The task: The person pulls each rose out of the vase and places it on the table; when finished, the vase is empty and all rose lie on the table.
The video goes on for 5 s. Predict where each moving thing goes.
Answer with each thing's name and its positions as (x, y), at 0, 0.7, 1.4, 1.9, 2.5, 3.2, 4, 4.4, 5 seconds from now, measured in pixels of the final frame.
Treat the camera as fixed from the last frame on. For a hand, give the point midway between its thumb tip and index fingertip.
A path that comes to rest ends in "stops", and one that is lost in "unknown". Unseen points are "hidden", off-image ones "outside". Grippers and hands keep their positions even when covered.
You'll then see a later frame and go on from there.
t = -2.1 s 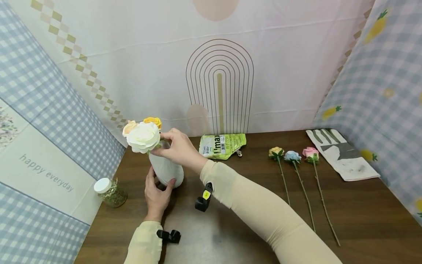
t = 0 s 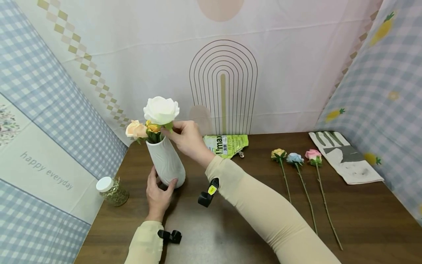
white rose: (162, 111) (205, 99) (262, 92) (307, 111) (284, 127) (263, 143) (262, 155) stops
right hand: (163, 131) (190, 108) (237, 99) (284, 121) (275, 142) (265, 162) (266, 170) stops

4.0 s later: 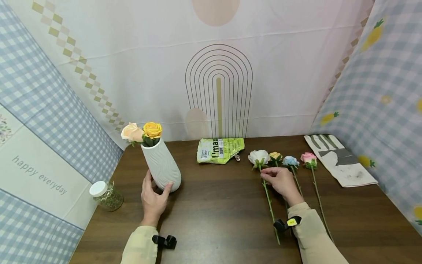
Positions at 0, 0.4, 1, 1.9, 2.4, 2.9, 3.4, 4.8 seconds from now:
yellow rose: (153, 130) (153, 130) (153, 130) (153, 130) (153, 130) (153, 130) (153, 130) (161, 113)
right hand: (262, 173) (261, 175) (261, 176) (263, 163) (226, 147) (176, 141) (159, 134) (157, 125)

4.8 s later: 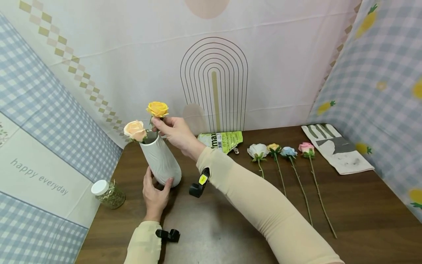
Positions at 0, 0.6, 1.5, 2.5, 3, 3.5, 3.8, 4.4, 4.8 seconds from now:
yellow rose: (158, 110) (161, 118) (179, 103) (273, 115) (280, 131) (265, 131) (249, 137) (236, 150) (236, 156)
right hand: (154, 122) (153, 133) (168, 119) (252, 124) (264, 143) (261, 147) (254, 151) (241, 165) (240, 169)

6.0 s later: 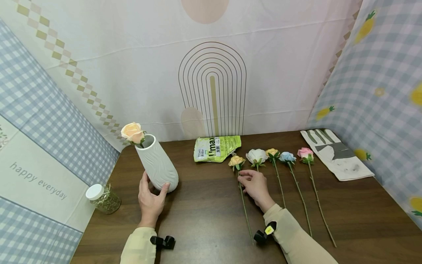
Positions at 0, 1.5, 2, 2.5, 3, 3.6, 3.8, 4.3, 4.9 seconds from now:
peach rose: (133, 133) (133, 133) (133, 133) (133, 133) (130, 138) (137, 123) (143, 120) (151, 121) (154, 118)
right hand: (240, 175) (214, 151) (160, 144) (143, 140) (137, 147) (144, 136) (146, 133) (150, 138) (152, 135)

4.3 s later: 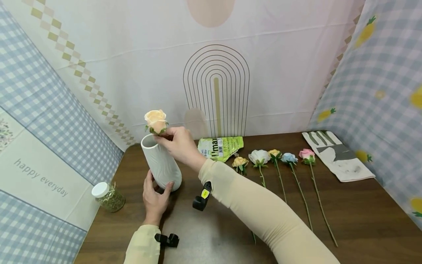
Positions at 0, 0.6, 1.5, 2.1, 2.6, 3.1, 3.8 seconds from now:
peach rose: (156, 121) (159, 118) (219, 107) (256, 124) (235, 148) (223, 160) (224, 167)
right hand: (156, 137) (158, 134) (203, 112) (244, 139) (231, 162) (226, 176) (227, 182)

